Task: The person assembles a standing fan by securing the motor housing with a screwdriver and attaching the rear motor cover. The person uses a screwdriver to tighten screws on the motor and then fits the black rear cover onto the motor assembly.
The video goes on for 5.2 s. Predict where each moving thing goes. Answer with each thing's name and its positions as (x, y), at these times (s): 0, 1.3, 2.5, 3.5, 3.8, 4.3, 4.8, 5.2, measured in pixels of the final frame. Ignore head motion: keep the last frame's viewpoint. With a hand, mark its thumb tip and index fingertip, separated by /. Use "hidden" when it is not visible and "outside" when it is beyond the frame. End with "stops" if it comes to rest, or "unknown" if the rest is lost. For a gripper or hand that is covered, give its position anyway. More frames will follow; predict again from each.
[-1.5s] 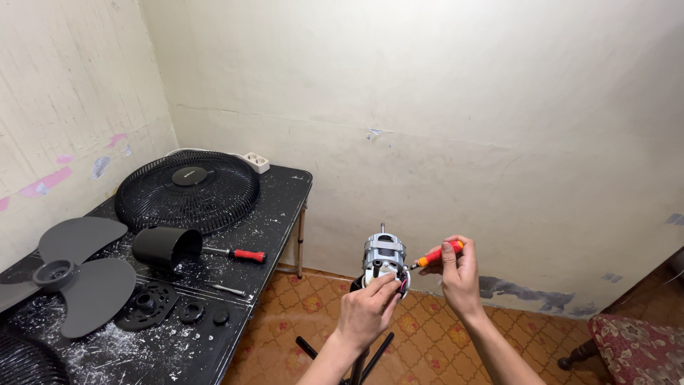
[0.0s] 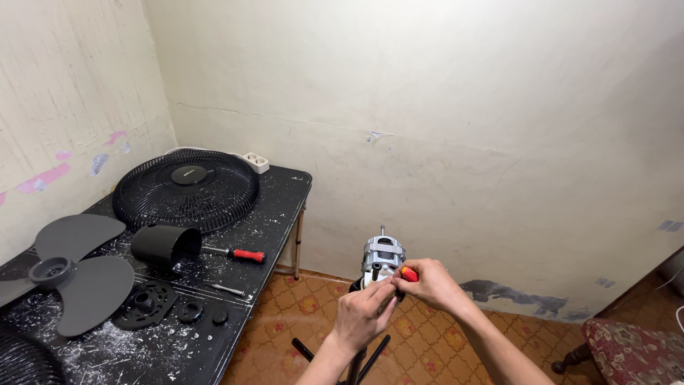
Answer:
red and orange screwdriver: (408, 275) (426, 284) (425, 292) (421, 288) (421, 282) (416, 295) (420, 297) (415, 310)
left hand: (394, 300)/(393, 285) (404, 291)/(395, 276) (392, 289)/(391, 283) (395, 308)/(393, 301) (392, 298)/(389, 290) (392, 294)/(389, 285) (377, 289)/(385, 279) (384, 292)/(383, 284)
right hand: (396, 280)/(399, 279) (413, 267)/(411, 268) (439, 260)/(429, 276) (449, 264)/(429, 275) (441, 270)/(425, 278) (423, 292)/(413, 291) (422, 302)/(418, 295) (393, 320)/(408, 309)

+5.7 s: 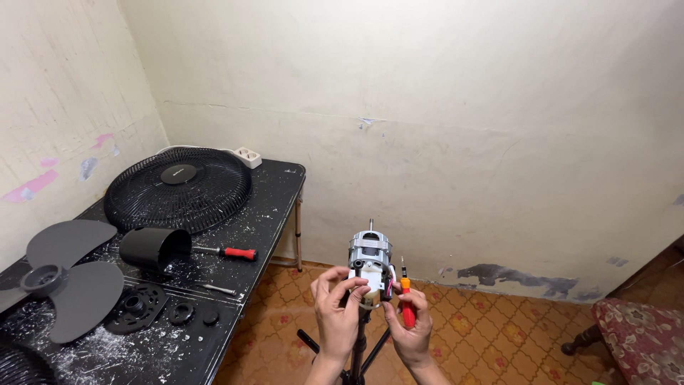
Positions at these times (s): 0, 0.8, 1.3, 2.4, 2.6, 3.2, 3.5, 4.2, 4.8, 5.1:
red and orange screwdriver: (406, 299) (395, 295) (393, 294) (392, 289) (391, 289) (390, 285) (417, 285) (421, 273) (404, 266) (395, 258)
left hand: (366, 290)/(363, 284) (375, 279)/(373, 274) (375, 281)/(373, 274) (375, 283)/(373, 275) (374, 285)/(373, 276) (374, 284)/(372, 275) (376, 285)/(374, 276) (379, 285)/(377, 276) stops
right hand: (385, 306)/(401, 295) (383, 304)/(388, 294) (382, 302)/(388, 294) (381, 300)/(388, 288) (380, 301)/(386, 287) (379, 301)/(385, 286) (408, 297)/(413, 275) (416, 277)/(415, 274) (400, 273)/(405, 267) (389, 265)/(389, 248)

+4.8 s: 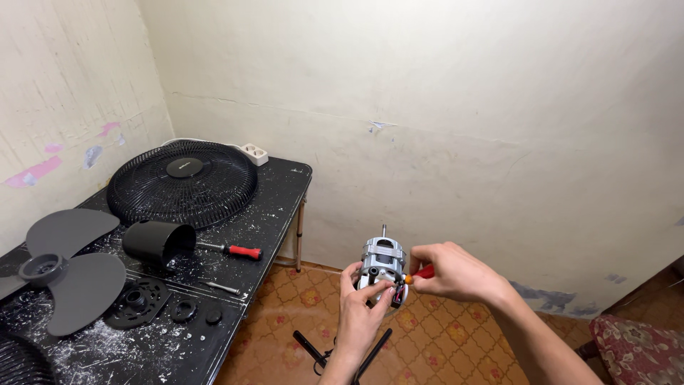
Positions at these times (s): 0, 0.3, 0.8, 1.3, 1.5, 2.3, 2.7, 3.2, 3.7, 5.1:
red and orange screwdriver: (418, 275) (409, 266) (398, 262) (403, 263) (402, 261) (402, 264) (406, 262) (401, 260) (406, 259) (410, 254)
left hand: (392, 292)/(390, 283) (392, 293)/(390, 284) (392, 294)/(389, 284) (390, 292)/(386, 281) (389, 295)/(387, 282) (402, 301)/(389, 284) (403, 301)/(387, 283) (407, 301)/(392, 283) stops
right hand: (414, 281)/(419, 275) (402, 272)/(403, 255) (395, 270)/(385, 250) (401, 266)/(394, 242) (394, 265)/(391, 239) (395, 270)/(390, 247) (397, 266)/(396, 242) (396, 260)/(389, 238) (405, 262)/(394, 239) (411, 252)/(401, 233)

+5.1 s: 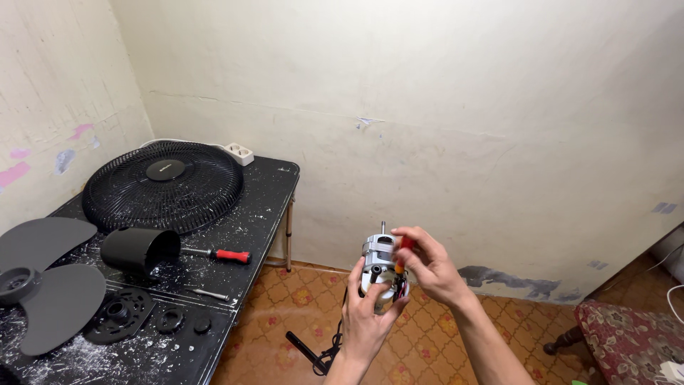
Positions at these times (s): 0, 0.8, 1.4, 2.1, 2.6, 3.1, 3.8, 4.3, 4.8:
red and orange screwdriver: (403, 253) (425, 252) (438, 257) (433, 262) (438, 258) (435, 244) (426, 243) (420, 243) (417, 239)
fan stand with exposed motor: (382, 264) (398, 267) (402, 265) (400, 268) (404, 264) (397, 248) stops
left hand: (406, 300)/(390, 283) (405, 308)/(369, 240) (416, 305)/(391, 236) (415, 308)/(390, 238) (419, 302)/(392, 237) (409, 283)/(387, 225) (418, 278)/(407, 244) (413, 269)/(409, 261) (409, 266)/(405, 259)
right hand: (404, 252)/(393, 233) (434, 245)/(423, 226) (448, 253)/(437, 234) (438, 254)/(425, 241) (438, 254)/(433, 240) (450, 240)/(436, 222) (425, 238)/(434, 236) (430, 242)/(414, 226) (415, 238)/(411, 221)

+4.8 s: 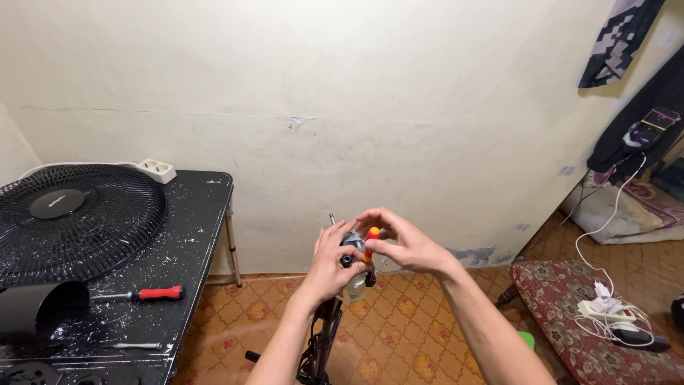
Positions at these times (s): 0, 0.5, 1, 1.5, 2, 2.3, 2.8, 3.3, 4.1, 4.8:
red and orange screwdriver: (371, 243) (372, 243) (375, 242) (367, 247) (364, 246) (373, 251) hidden hidden (390, 280) (385, 300)
fan stand with exposed motor: (353, 257) (355, 257) (355, 261) (349, 261) (349, 260) (348, 260) (348, 259) (351, 257) (340, 256) (339, 258)
left hand: (367, 268)/(362, 261) (370, 274)/(363, 261) (373, 300)/(362, 264) (370, 286)/(361, 260) (372, 286)/(359, 247) (369, 282)/(356, 263) (370, 284)/(360, 259) (372, 280)/(358, 263) (365, 296)/(353, 269) (359, 296)/(348, 253)
right hand: (369, 242)/(362, 225) (372, 244)/(364, 233) (379, 224)/(370, 234) (371, 226)/(379, 246) (366, 236)/(354, 238) (375, 239)/(372, 247) (376, 218)/(384, 249) (392, 206)/(380, 233) (369, 284)/(363, 261) (364, 286)/(360, 279)

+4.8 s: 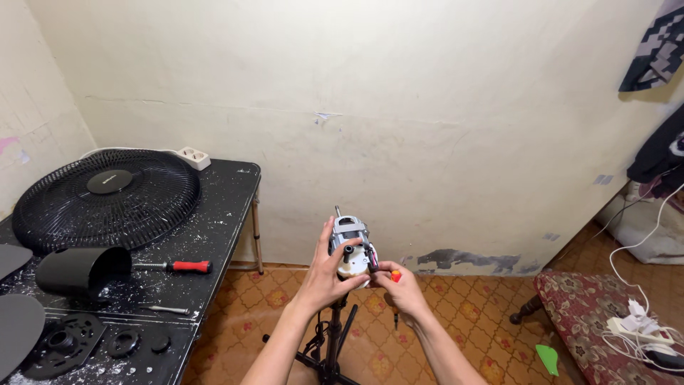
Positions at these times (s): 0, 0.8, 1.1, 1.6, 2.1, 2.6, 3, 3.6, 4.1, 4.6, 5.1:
red and orange screwdriver: (395, 289) (377, 308) (375, 307) (367, 328) (336, 320) (245, 304) (191, 294) (198, 288) (190, 294) stops
fan stand with exposed motor: (352, 245) (349, 248) (350, 248) (352, 246) (364, 247) (364, 247) (372, 249) (377, 257) (377, 253) stops
left hand: (369, 280)/(360, 238) (343, 280)/(315, 247) (358, 282)/(324, 233) (347, 281)/(320, 257) (332, 338)/(323, 324) (237, 307)/(237, 300) (183, 293)/(184, 288) (186, 290)/(190, 277) (126, 319)/(123, 312) (89, 348)/(68, 325) (66, 298)/(83, 251)
right hand: (376, 274)/(372, 267) (360, 287)/(352, 286) (357, 289)/(350, 286) (368, 304)/(365, 302) (349, 299)/(339, 301) (380, 307)/(379, 307) (370, 300)/(375, 271) (352, 301)/(357, 282) (349, 299)/(359, 278) (346, 294)/(357, 273) (348, 296)/(358, 272)

